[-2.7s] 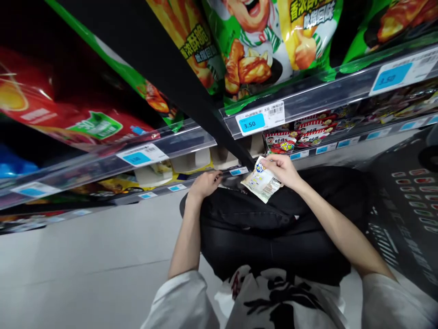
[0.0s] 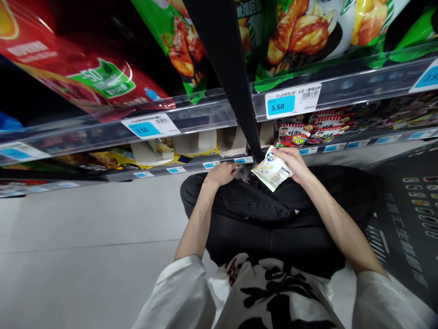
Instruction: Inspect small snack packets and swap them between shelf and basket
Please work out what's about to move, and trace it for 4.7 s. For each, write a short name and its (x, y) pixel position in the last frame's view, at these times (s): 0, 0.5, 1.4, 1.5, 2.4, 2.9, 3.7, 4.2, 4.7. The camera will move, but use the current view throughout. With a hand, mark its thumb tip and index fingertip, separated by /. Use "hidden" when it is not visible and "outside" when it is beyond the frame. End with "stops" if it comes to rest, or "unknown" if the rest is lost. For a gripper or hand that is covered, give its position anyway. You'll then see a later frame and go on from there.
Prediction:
left hand: (238, 170)/(239, 165) (238, 171)/(239, 165) (238, 170)/(239, 165) (238, 170)/(239, 165) (238, 170)/(239, 165) (238, 170)/(239, 165) (238, 170)/(239, 165) (238, 170)/(239, 165) (249, 170)/(252, 157)
right hand: (272, 150)/(271, 158) (271, 150)/(271, 159) (271, 151)/(271, 159) (270, 151)/(271, 159) (270, 152)/(271, 160) (269, 152)/(270, 160) (269, 152)/(270, 161) (269, 153)/(271, 161) (265, 156)/(265, 164)

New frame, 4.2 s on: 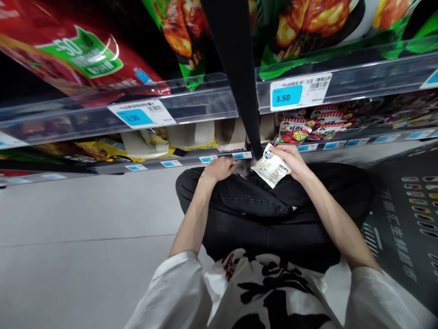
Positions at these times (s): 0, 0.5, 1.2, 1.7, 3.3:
small pale yellow snack packet: (271, 166) (267, 169) (254, 161) (259, 162) (248, 165)
left hand: (236, 166)/(238, 160) (249, 166)/(251, 152) (239, 157)/(233, 151) (242, 177)/(247, 158) (247, 164)/(249, 157)
right hand: (269, 148)/(271, 157) (265, 151)/(265, 160) (263, 161)/(264, 150) (264, 160)/(270, 159) (263, 155)/(263, 155)

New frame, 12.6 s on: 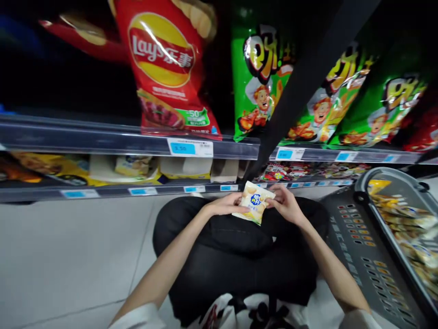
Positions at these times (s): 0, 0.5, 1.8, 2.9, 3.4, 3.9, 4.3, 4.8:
small pale yellow snack packet: (254, 202) (250, 197) (249, 202) (246, 194) (245, 196) stops
left hand: (249, 211)/(254, 202) (250, 207)/(252, 198) (240, 224)/(249, 208) (244, 199)/(244, 193) (243, 206)/(246, 196) (241, 215)/(246, 203) (242, 212)/(248, 204) (243, 212)/(247, 204)
right hand: (266, 200)/(269, 191) (256, 199)/(257, 192) (257, 195)/(253, 199) (250, 214)/(253, 215) (250, 213)/(255, 218) (250, 217)/(258, 221) stops

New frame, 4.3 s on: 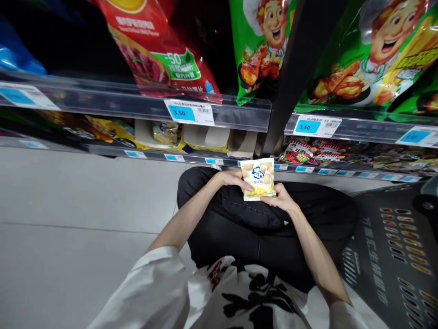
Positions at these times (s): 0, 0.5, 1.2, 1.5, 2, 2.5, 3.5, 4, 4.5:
small pale yellow snack packet: (258, 178) (258, 178) (258, 178) (258, 178) (258, 179) (244, 174) (242, 207) (244, 206) (247, 193)
left hand: (251, 191)/(261, 184) (253, 191)/(261, 184) (252, 191)/(261, 183) (250, 193)/(260, 185) (250, 192)/(260, 184) (235, 171)/(239, 164) (252, 212)/(256, 212) (253, 210)/(259, 212) (243, 198)/(236, 189)
right hand: (260, 201)/(268, 205) (260, 199)/(269, 203) (260, 199)/(267, 204) (260, 198)/(268, 204) (261, 201)/(270, 204) (265, 192)/(264, 184) (256, 190)/(255, 190) (260, 189)/(258, 186) (269, 182)/(255, 192)

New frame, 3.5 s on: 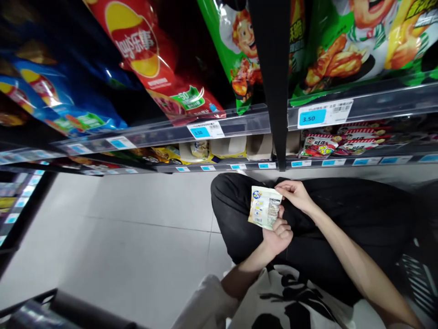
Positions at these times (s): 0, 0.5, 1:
small pale yellow snack packet: (265, 207) (266, 207) (266, 194)
left hand: (276, 212)/(280, 212) (276, 210)/(282, 212) (262, 199)/(257, 191)
right hand: (275, 190)/(275, 190) (279, 188)/(278, 186) (287, 181)/(276, 192)

